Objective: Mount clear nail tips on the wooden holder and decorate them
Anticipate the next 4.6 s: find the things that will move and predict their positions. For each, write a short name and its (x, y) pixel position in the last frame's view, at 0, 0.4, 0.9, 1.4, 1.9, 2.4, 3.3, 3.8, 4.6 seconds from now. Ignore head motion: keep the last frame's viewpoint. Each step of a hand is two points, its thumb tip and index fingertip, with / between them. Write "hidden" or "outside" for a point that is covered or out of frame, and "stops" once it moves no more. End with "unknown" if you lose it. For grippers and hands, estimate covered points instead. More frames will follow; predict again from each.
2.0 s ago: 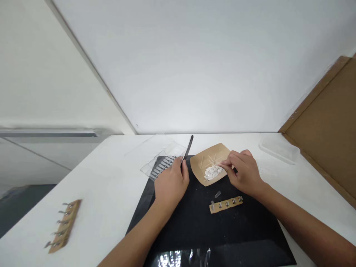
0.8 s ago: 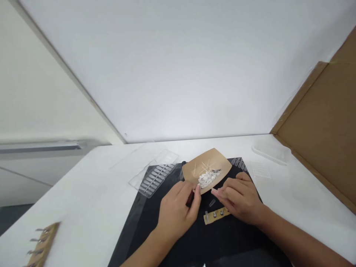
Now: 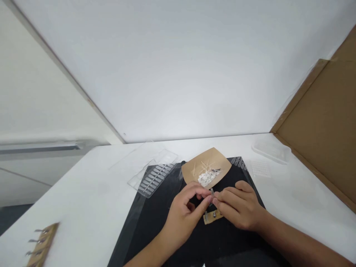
clear nail tip: (212, 193) (212, 195) (214, 197) (214, 199) (213, 205) (215, 212) stops
left hand: (211, 196)/(212, 198) (211, 196)/(212, 199) (214, 199)/(211, 199) (215, 201)/(212, 196) (208, 199)/(206, 199) (206, 205)/(210, 208) (207, 203)/(208, 206) (206, 202)/(207, 207) (203, 198)/(205, 204)
right hand: (216, 198)/(223, 209) (216, 201)/(218, 208) (218, 204)/(220, 211) (211, 202)/(218, 194) (210, 214)/(216, 202) (212, 227)/(218, 209) (211, 223)/(217, 209) (213, 231)/(215, 211) (211, 219)/(221, 219)

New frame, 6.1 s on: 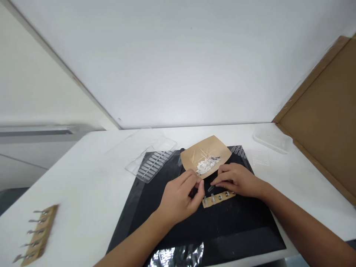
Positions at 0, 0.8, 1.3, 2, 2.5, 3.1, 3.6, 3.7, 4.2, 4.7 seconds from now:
black nail file: (180, 162) (180, 162) (180, 162) (180, 162) (178, 162) (177, 163) (178, 151) (177, 148) (198, 157) (193, 155)
clear nail tip: (211, 189) (211, 187) (217, 177) (214, 184) (217, 173) (220, 167) (222, 164) (222, 164) (207, 154) (199, 150)
left hand: (201, 182)/(202, 187) (200, 180)/(200, 187) (204, 183)/(212, 174) (208, 186)/(213, 186) (188, 166)/(184, 166) (174, 172)/(170, 179) (172, 160)/(169, 162) (175, 159)/(172, 155) (194, 166)/(195, 164) (191, 164)/(192, 161)
right hand: (216, 185)/(211, 186) (214, 188)/(213, 187) (219, 177)/(221, 179) (213, 191)/(214, 185) (218, 172)/(222, 178) (222, 166)/(225, 171) (224, 165)/(227, 169) (224, 164)/(227, 168) (209, 154)/(211, 158) (201, 149)/(203, 154)

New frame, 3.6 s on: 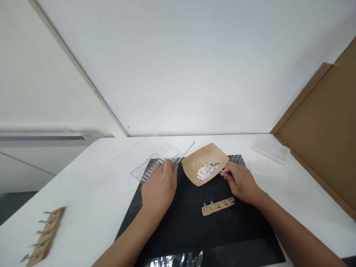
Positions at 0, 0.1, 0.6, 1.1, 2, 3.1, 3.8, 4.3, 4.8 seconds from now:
black nail file: (181, 158) (181, 155) (199, 164) (195, 163) (196, 165) (195, 167) (196, 161) (198, 160) (196, 163)
clear nail tip: (222, 172) (222, 171) (208, 162) (202, 158) (198, 166) (199, 162) (199, 162) (207, 155) (208, 154)
left hand: (176, 166)/(172, 169) (179, 166)/(176, 162) (196, 173)/(197, 171) (193, 171)/(195, 169) (194, 173)/(197, 171) (194, 174)/(198, 174) (193, 173)/(197, 169) (191, 172)/(194, 167) (192, 173)/(194, 175)
right hand: (224, 173)/(227, 177) (224, 172)/(226, 176) (210, 162)/(212, 166) (203, 157)/(205, 161) (200, 163)/(201, 168) (202, 160)/(206, 166) (202, 161)/(206, 167) (209, 155)/(211, 161) (210, 153)/(211, 158)

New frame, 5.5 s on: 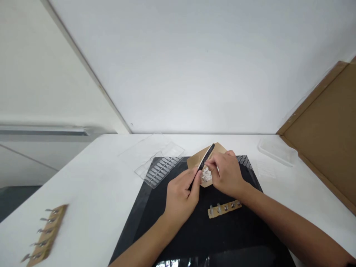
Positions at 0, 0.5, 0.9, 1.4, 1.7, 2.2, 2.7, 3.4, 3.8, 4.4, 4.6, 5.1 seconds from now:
black nail file: (202, 165) (202, 164) (201, 167) (200, 168) (202, 167) (202, 165) (202, 166) (201, 167) (200, 168) (200, 168) (200, 164) (182, 161)
clear nail tip: (206, 163) (206, 161) (203, 168) (203, 165) (205, 162) (206, 161) (207, 158) (204, 166) (205, 158) (204, 166) (206, 161) (223, 179)
left hand: (201, 174)/(202, 184) (200, 173)/(202, 185) (200, 173)/(202, 184) (201, 173)/(203, 184) (201, 174)/(204, 183) (200, 175)/(204, 184) (202, 175)/(203, 186) (200, 175)/(202, 185) (201, 175)/(203, 186) (200, 175)/(202, 184) (197, 172)/(202, 175) (181, 165)/(180, 167)
right hand: (209, 162)/(211, 167) (208, 162)/(210, 167) (206, 163)/(208, 169) (206, 160)/(208, 165) (207, 159)/(210, 165) (208, 159)/(210, 165) (208, 158)/(211, 164) (207, 160)/(210, 166) (208, 159)/(211, 166) (207, 161)/(209, 167) (209, 159)/(212, 165) (226, 178)/(230, 183)

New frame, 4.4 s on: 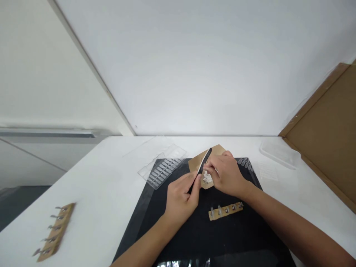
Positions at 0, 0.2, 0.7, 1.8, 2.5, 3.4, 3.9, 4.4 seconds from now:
black nail file: (200, 169) (201, 165) (184, 162) (183, 173) stops
clear nail tip: (204, 167) (206, 163) (224, 180) (219, 194) (223, 199) (223, 209) (224, 210) hidden
wooden nail tip holder with metal pegs: (226, 211) (226, 211) (226, 211) (226, 211) (226, 211) (229, 207) stops
left hand: (200, 176)/(203, 185) (198, 173)/(202, 176) (183, 166)/(182, 168) (215, 191)/(220, 195) (223, 200)/(221, 203) (224, 209)/(224, 205) (222, 209)/(224, 212) (225, 214)/(231, 213)
right hand: (208, 163)/(210, 168) (210, 161)/(212, 167) (226, 180)/(230, 184) (224, 197)/(231, 207) (220, 198)/(229, 196) (227, 217)/(235, 205) (224, 218)/(232, 206) (224, 219)/(232, 207)

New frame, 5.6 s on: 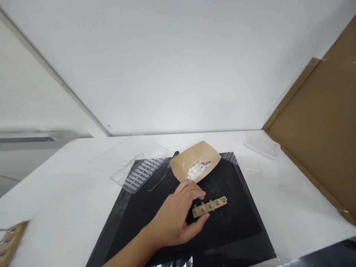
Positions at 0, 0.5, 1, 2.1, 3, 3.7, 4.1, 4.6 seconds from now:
left hand: (203, 211)/(206, 197) (200, 211)/(204, 197) (199, 205)/(202, 196) (196, 201)/(201, 200) (194, 197)/(200, 199) (192, 192)/(198, 194) stops

